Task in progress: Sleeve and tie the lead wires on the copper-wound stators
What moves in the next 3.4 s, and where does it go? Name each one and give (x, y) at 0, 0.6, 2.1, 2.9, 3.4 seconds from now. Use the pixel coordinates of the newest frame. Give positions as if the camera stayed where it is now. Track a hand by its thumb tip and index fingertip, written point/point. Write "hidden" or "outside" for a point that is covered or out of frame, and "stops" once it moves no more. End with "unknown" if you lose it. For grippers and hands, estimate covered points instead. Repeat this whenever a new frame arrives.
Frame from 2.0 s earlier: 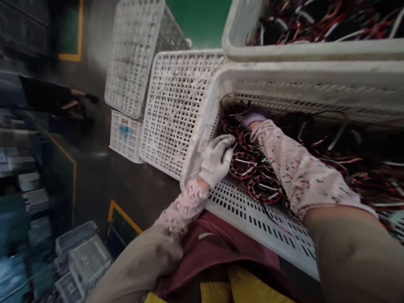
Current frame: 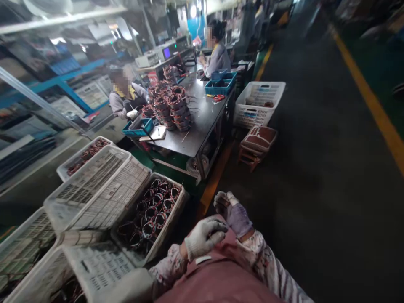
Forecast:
left hand: (223, 233)/(226, 232) (195, 134)/(187, 134) (210, 102)/(208, 100) (218, 57)/(218, 56) unknown

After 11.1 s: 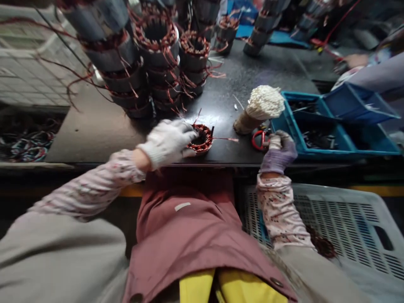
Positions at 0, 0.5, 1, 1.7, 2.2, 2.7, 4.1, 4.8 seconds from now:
copper-wound stator: (199, 140) (200, 140) (207, 138) (207, 139) (205, 139) (206, 136) (207, 141) (211, 139)
white insulating sleeve: hidden hidden hidden (209, 156) (210, 152) (212, 151) (243, 145) (243, 145)
left hand: (188, 150)/(189, 135) (199, 155)/(200, 147) (201, 155)/(206, 145) (205, 154)/(209, 141) (212, 149)/(214, 149) (211, 149)/(213, 150) (199, 145)/(205, 144) (204, 153)/(209, 150)
right hand: (272, 136)/(270, 134) (276, 110)/(277, 109) unknown

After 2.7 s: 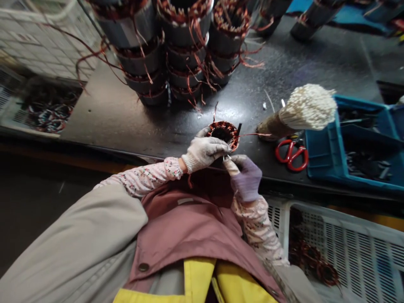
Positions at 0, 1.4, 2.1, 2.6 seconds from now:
copper-wound stator: (223, 136) (224, 142) (228, 141) (231, 140)
white insulating sleeve: (228, 157) (270, 161) stops
left hand: (226, 152)/(228, 153) (214, 146)/(221, 144) (217, 155)/(224, 152) (225, 157)/(230, 149)
right hand: (225, 158)/(226, 162) (304, 133)/(304, 128) (377, 115)/(352, 117) unknown

